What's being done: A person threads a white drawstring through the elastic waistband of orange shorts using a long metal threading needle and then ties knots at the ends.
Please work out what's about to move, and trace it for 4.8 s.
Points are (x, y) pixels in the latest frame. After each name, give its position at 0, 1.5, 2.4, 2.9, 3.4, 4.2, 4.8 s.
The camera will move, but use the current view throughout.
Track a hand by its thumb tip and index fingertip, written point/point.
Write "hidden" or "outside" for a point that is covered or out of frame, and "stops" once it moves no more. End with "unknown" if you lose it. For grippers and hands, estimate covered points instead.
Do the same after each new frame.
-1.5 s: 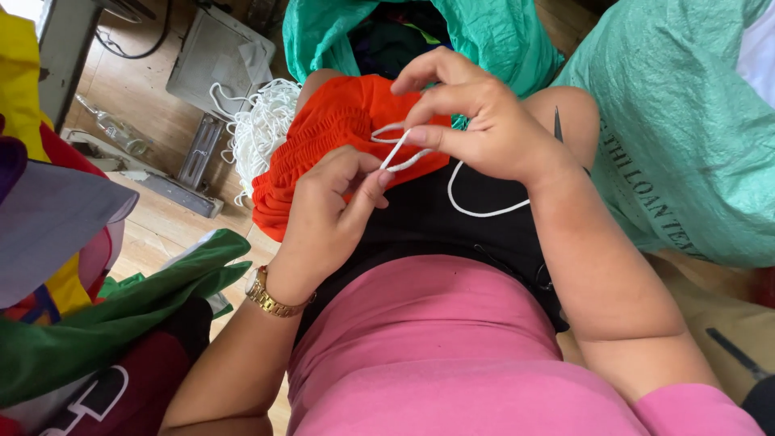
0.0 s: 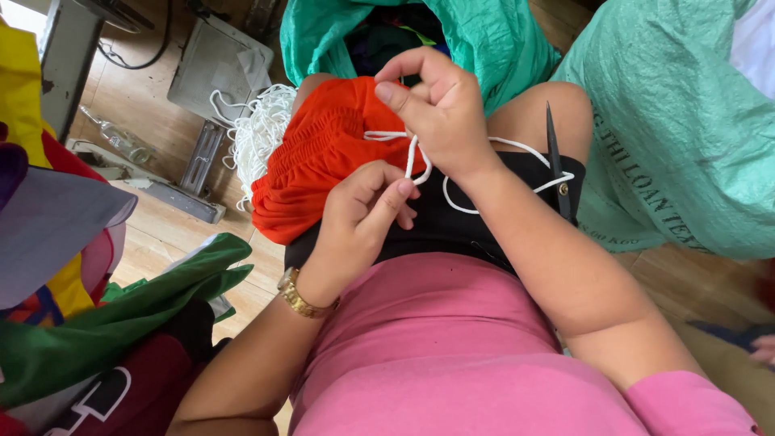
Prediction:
white drawstring of the shorts: (412, 155) (408, 146) (404, 137) (388, 140) (379, 144) (394, 148) (394, 189)
left hand: (407, 183)/(412, 198) (403, 177)/(412, 196) (397, 162)/(407, 181) (389, 166)/(398, 190) (373, 168)/(378, 190) (392, 180)/(394, 196) (383, 235)/(378, 225)
right hand: (379, 89)/(383, 85) (377, 62)/(389, 50) (398, 61)/(406, 53) (372, 60)/(387, 64) (370, 91)/(360, 115) (357, 54)/(377, 58) (360, 153)/(368, 128)

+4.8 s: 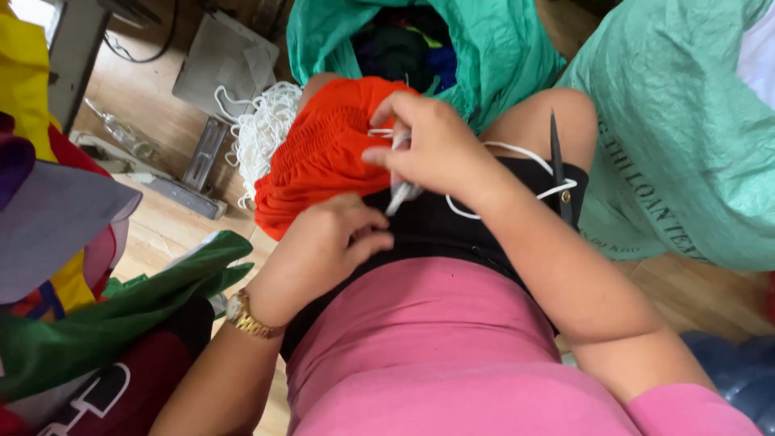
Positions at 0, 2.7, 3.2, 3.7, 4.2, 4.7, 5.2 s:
orange shorts: (327, 148) hidden outside hidden hidden hidden hidden
black scissors: (561, 179) hidden (519, 162) (538, 180) (538, 177) (522, 170) (522, 174)
short white cord piece: (526, 153) (526, 153) (526, 153) (526, 153) (470, 179) (482, 58) (333, 109)

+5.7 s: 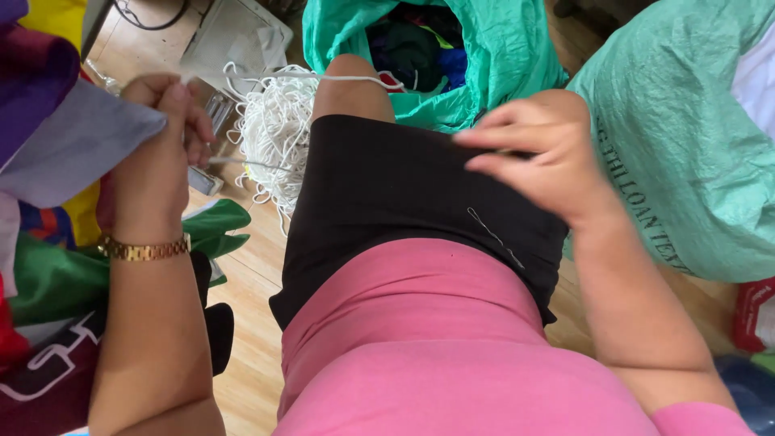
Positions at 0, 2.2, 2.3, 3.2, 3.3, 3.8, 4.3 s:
black scissors: (509, 150) (357, 232) stops
tangled bundle of white cord: (276, 136) (281, 135) (279, 129) (315, 124) (322, 134) (392, 181) (402, 182)
left hand: (182, 87)/(188, 90) (272, 82)/(261, 110) (264, 102)/(258, 143) (386, 155)/(388, 135) (394, 154)/(392, 133) (405, 192)/(406, 164) (401, 190)/(410, 177)

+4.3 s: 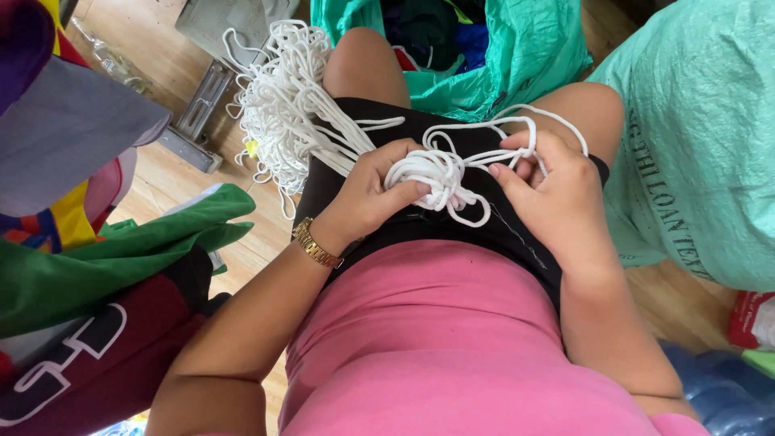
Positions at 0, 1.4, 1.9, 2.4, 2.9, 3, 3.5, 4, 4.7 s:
tangled bundle of white cord: (418, 173) (429, 164) (433, 163) (436, 159) (443, 166) (443, 168) (447, 181) (453, 187) (447, 180)
left hand: (420, 185)/(430, 170) (417, 141)/(386, 178) (422, 143)/(420, 176) (454, 185)/(442, 162) (435, 175)/(435, 166) (435, 174)/(436, 167) (438, 179)/(452, 167) (441, 182)/(457, 171) (437, 171)/(452, 164)
right hand: (496, 169)/(509, 142) (500, 173)/(508, 145) (461, 170)/(461, 167) (464, 177)/(473, 172) (499, 137)/(476, 136) (486, 145)/(462, 143) (462, 188)/(449, 174) (475, 204)/(476, 194) (481, 177)/(473, 161)

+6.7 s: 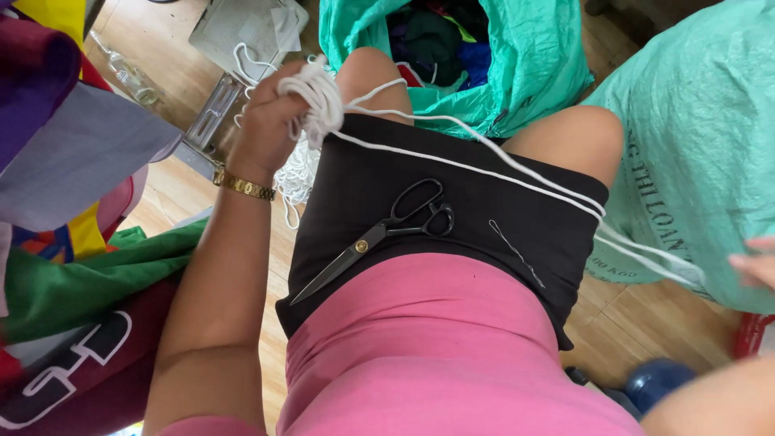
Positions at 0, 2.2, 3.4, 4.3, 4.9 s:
tangled bundle of white cord: (312, 103) (375, 119) (371, 92) (345, 139) (345, 139)
left hand: (310, 93)/(322, 69) (366, 118)/(377, 102) (355, 77)/(350, 78) (560, 244)/(561, 213) (488, 169)/(480, 170)
right hand: (726, 255)/(742, 239) (693, 206)/(727, 181) (756, 222)/outside (480, 234)/(474, 231) outside

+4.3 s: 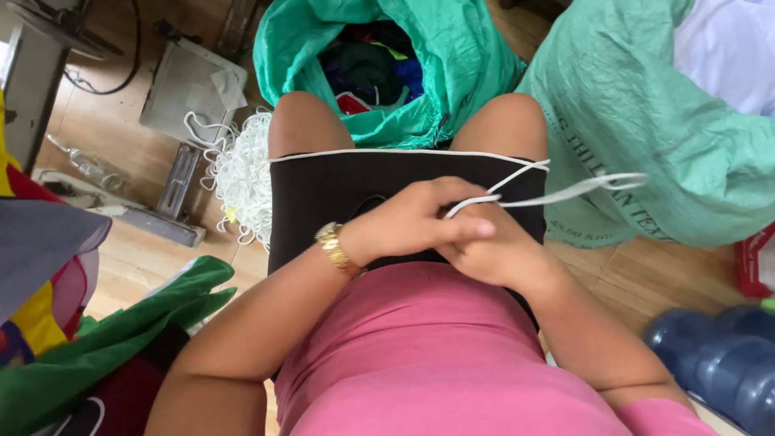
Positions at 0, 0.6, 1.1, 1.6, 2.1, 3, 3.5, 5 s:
metal threading needle: (459, 238) (459, 238) (459, 238) (459, 238) (459, 238) (455, 214) (332, 161) (391, 199)
left hand: (492, 229)/(495, 199) (435, 172)/(428, 174) (322, 57)/(338, 45) (119, 302)/outside (101, 177)/(130, 174) (417, 219)/(422, 220) (335, 169)/(343, 152) (386, 192)/(392, 193)
right hand: (434, 235)/(431, 233) (708, 138)/(702, 138) (518, 100)/(521, 97) (158, 334)/(134, 345) (427, 78)/(402, 74) (577, 93)/(593, 75) (471, 155)/(471, 138) (479, 159)/(486, 157)

